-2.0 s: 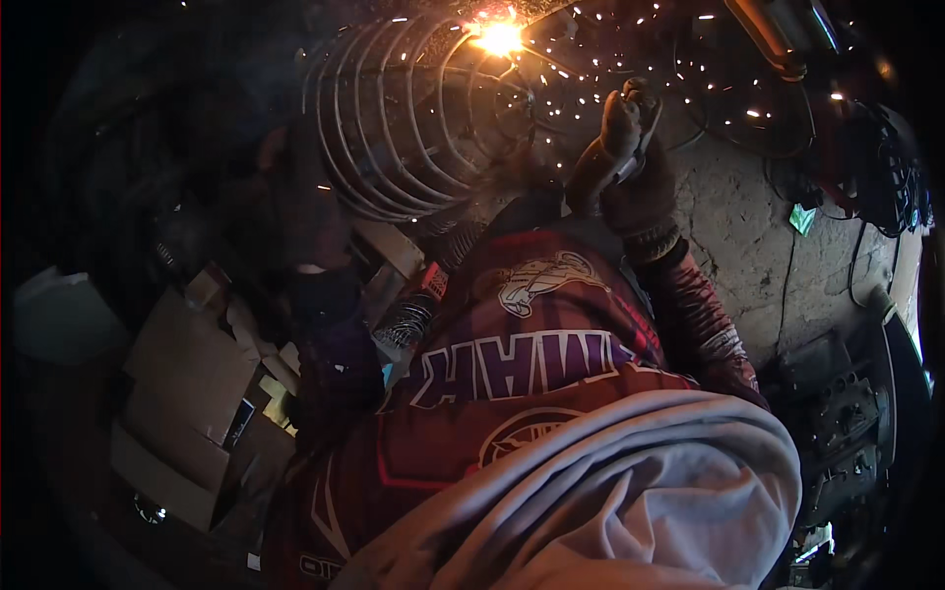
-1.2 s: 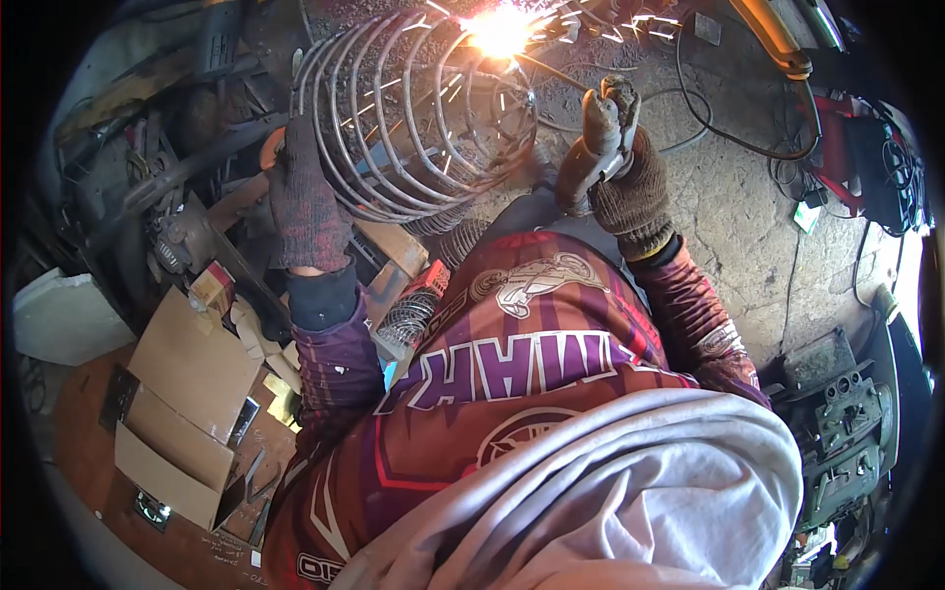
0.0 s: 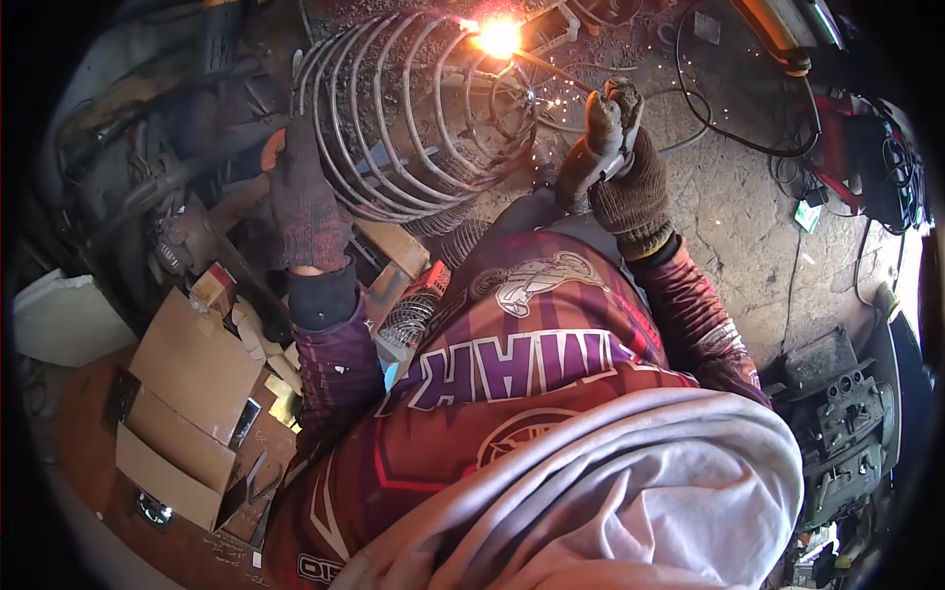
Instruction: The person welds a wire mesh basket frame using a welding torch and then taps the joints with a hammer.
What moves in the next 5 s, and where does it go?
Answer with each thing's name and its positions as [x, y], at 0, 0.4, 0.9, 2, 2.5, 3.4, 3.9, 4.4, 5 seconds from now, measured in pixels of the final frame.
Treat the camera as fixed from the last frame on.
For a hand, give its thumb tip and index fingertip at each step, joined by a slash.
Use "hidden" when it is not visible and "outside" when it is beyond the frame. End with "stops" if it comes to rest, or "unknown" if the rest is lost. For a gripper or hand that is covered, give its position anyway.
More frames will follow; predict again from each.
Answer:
wire basket frame: [416, 115] [419, 117] hidden [372, 107] [380, 107] [385, 105] [386, 107] stops
welding electrode holder: [604, 137] [601, 140] hidden [629, 130] [618, 129] [575, 131] [574, 131] [596, 129] [579, 130]
left hand: [325, 157]/[310, 113] [360, 168]/[307, 114] [288, 163]/[294, 130] [323, 164]/[301, 155] [332, 150]/[302, 142] [334, 157]/[304, 144] [283, 172]/[303, 146] [331, 156]/[311, 137] [329, 160]/[306, 138]
right hand: [580, 168]/[602, 120] [579, 168]/[603, 119] [576, 164]/[605, 110] [596, 155]/[624, 113] [589, 160]/[612, 115] [565, 162]/[580, 115] [562, 160]/[574, 121] [570, 155]/[592, 112] [567, 162]/[586, 115]

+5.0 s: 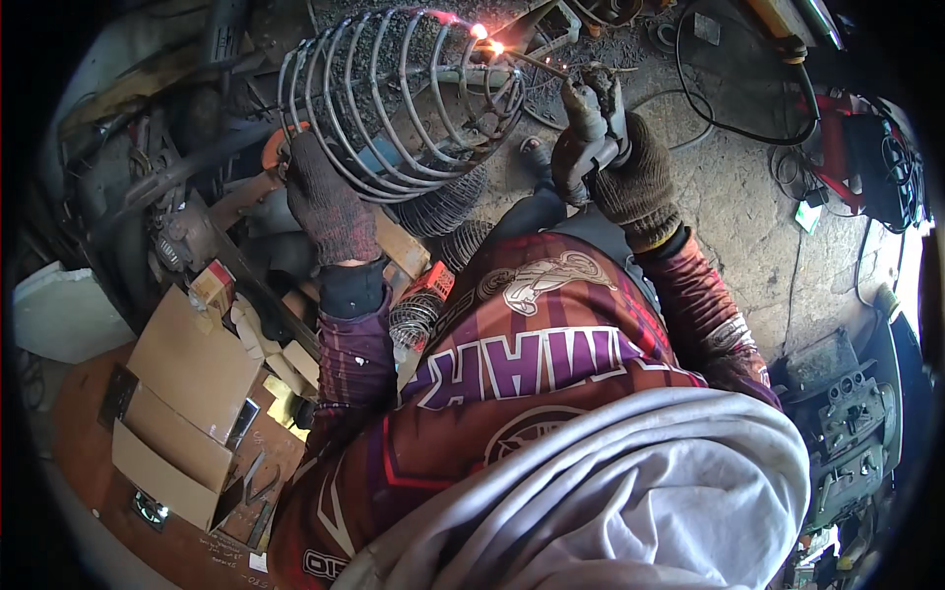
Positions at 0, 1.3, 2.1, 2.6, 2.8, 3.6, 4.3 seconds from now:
wire basket frame: [400, 103] [402, 104] [412, 108] [422, 112] stops
welding electrode holder: [591, 128] [592, 127] [609, 125] [595, 128] [591, 129] [605, 135] [592, 133]
left hand: [333, 155]/[311, 132] [317, 143]/[313, 130] [314, 142]/[316, 124] [367, 153]/[319, 115] [360, 157]/[328, 126] [368, 162]/[324, 121] [359, 159]/[321, 121]

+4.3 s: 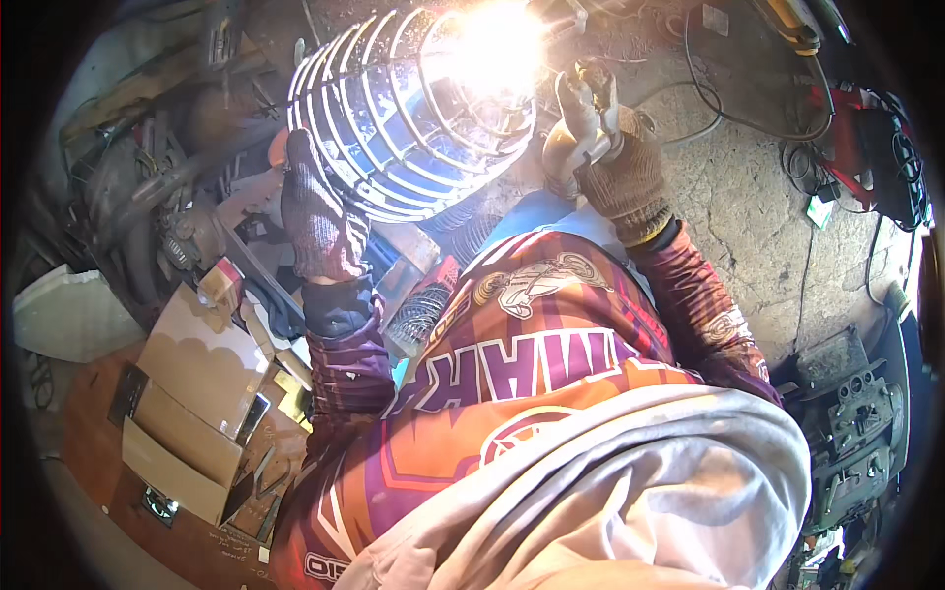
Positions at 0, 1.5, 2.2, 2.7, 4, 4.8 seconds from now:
wire basket frame: [411, 112] [364, 98] [327, 118] [330, 106] [343, 73] [389, 117]
welding electrode holder: [583, 121] [706, 150] hidden hidden hidden hidden
left hand: [349, 155]/[311, 120] [263, 178]/[270, 143] [311, 164]/[272, 143] [285, 193]/[267, 164] [296, 208]/[293, 197] [365, 228]/[377, 240]
right hand: [571, 155]/[586, 107] [672, 171]/[702, 125] unknown

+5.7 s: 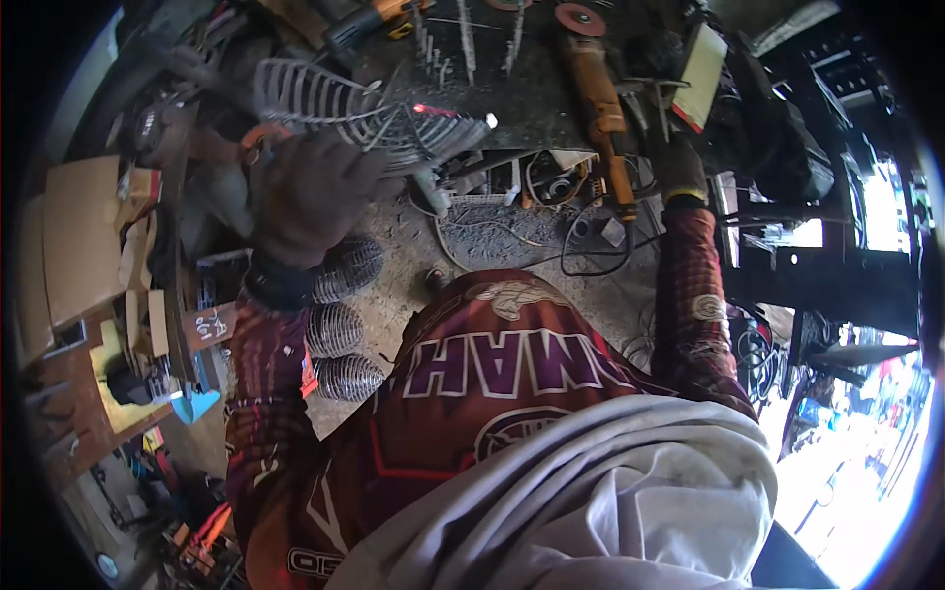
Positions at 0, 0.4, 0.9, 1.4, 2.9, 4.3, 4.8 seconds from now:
wire basket frame: [376, 121] [370, 136] [368, 144] [386, 161] [415, 111] [442, 114] [448, 107]
metal chipping hammer: [660, 111] [676, 102] [455, 112] [478, 176] [454, 159] [490, 171] [475, 158]
left hand: [378, 183]/[367, 158] [385, 195]/[374, 172] [389, 209]/[385, 179] [335, 160]/[334, 148] [385, 97]/[427, 50] [407, 100]/[405, 71] [384, 115]/[382, 95]
right hand: [649, 141]/[663, 140] [663, 139]/[665, 125] [532, 186]/[516, 150] [518, 210]/[513, 209] [479, 232]/[491, 215] [482, 221]/[501, 196] [482, 215]/[500, 192]

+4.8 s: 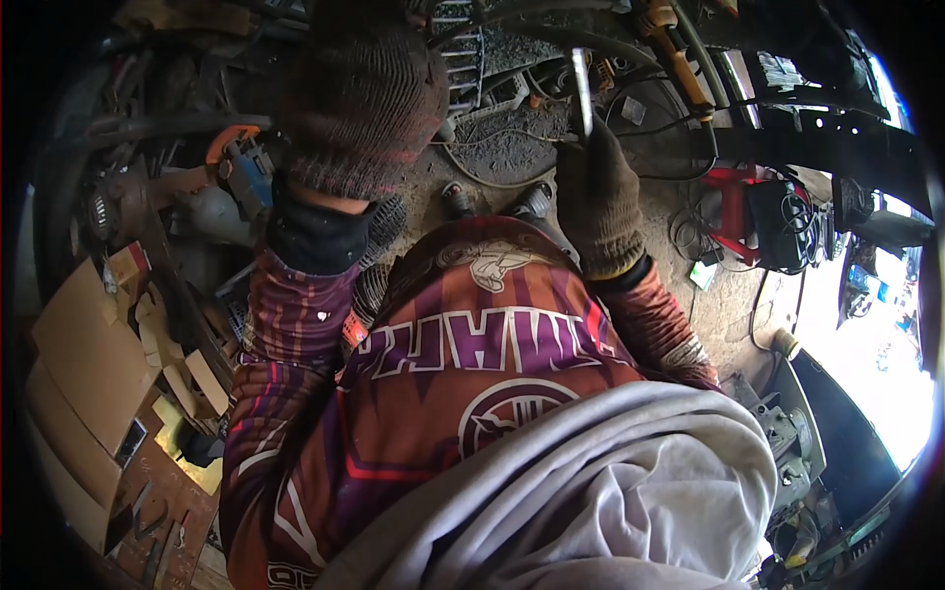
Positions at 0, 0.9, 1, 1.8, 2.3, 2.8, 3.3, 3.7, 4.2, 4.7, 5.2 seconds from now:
wire basket frame: [495, 21] hidden hidden hidden outside outside [474, 12] [435, 2] hidden hidden hidden
metal chipping hammer: [580, 86] [544, 72] [553, 67] [559, 77] [540, 76] [581, 74] [587, 92] [601, 75] [551, 69] [591, 79] [554, 88]
left hand: [402, 51]/[391, 27] outside outside [437, 15]/outside [439, 14]/outside [448, 13]/outside [402, 15]/outside outside outside outside outside
right hand: [564, 145]/[575, 112] [552, 139]/[563, 99] [556, 137]/[570, 96] [556, 135]/[574, 89] [556, 133]/[565, 94] [560, 125]/[576, 85] [576, 151]/[575, 140] [572, 135]/[581, 107] [558, 130]/[568, 99] [573, 136]/[589, 99] [568, 142]/[579, 105]

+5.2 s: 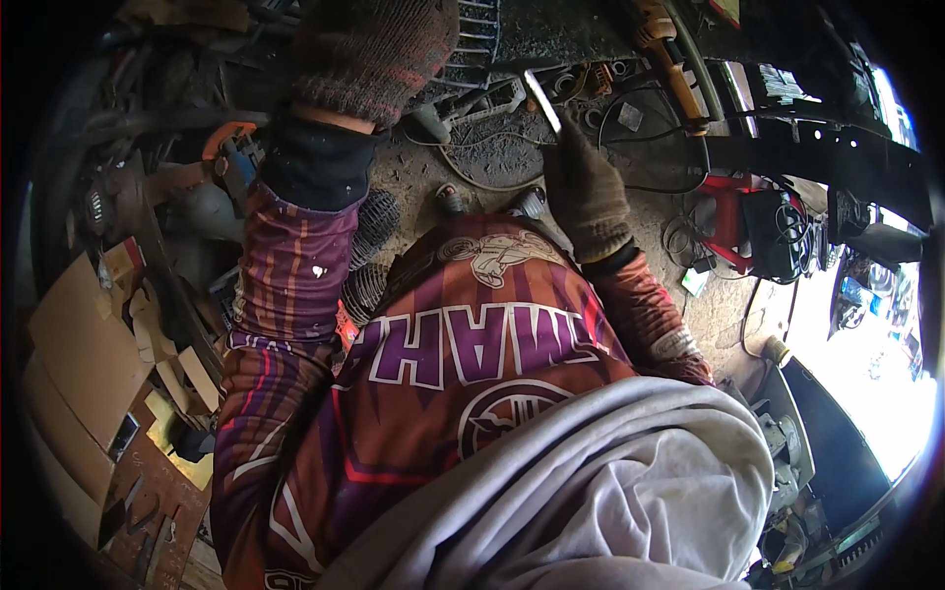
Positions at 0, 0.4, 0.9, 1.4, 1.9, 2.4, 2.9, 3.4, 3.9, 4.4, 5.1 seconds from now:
metal chipping hammer: [540, 99] [551, 96] [564, 113] [578, 92] [590, 93] [634, 125] [534, 107] [541, 96] [559, 104] [539, 90] [569, 90]
left hand: [401, 3]/outside outside outside outside outside outside outside outside outside outside outside
right hand: [554, 153]/[566, 116] [551, 152]/[565, 113] [562, 149]/[576, 109] [573, 149]/[574, 122] [577, 162]/[586, 131] [582, 161]/[584, 139] [557, 155]/[562, 121] [556, 151]/[569, 113] [552, 155]/[563, 120] [552, 147]/[561, 114] [564, 144]/[576, 112]

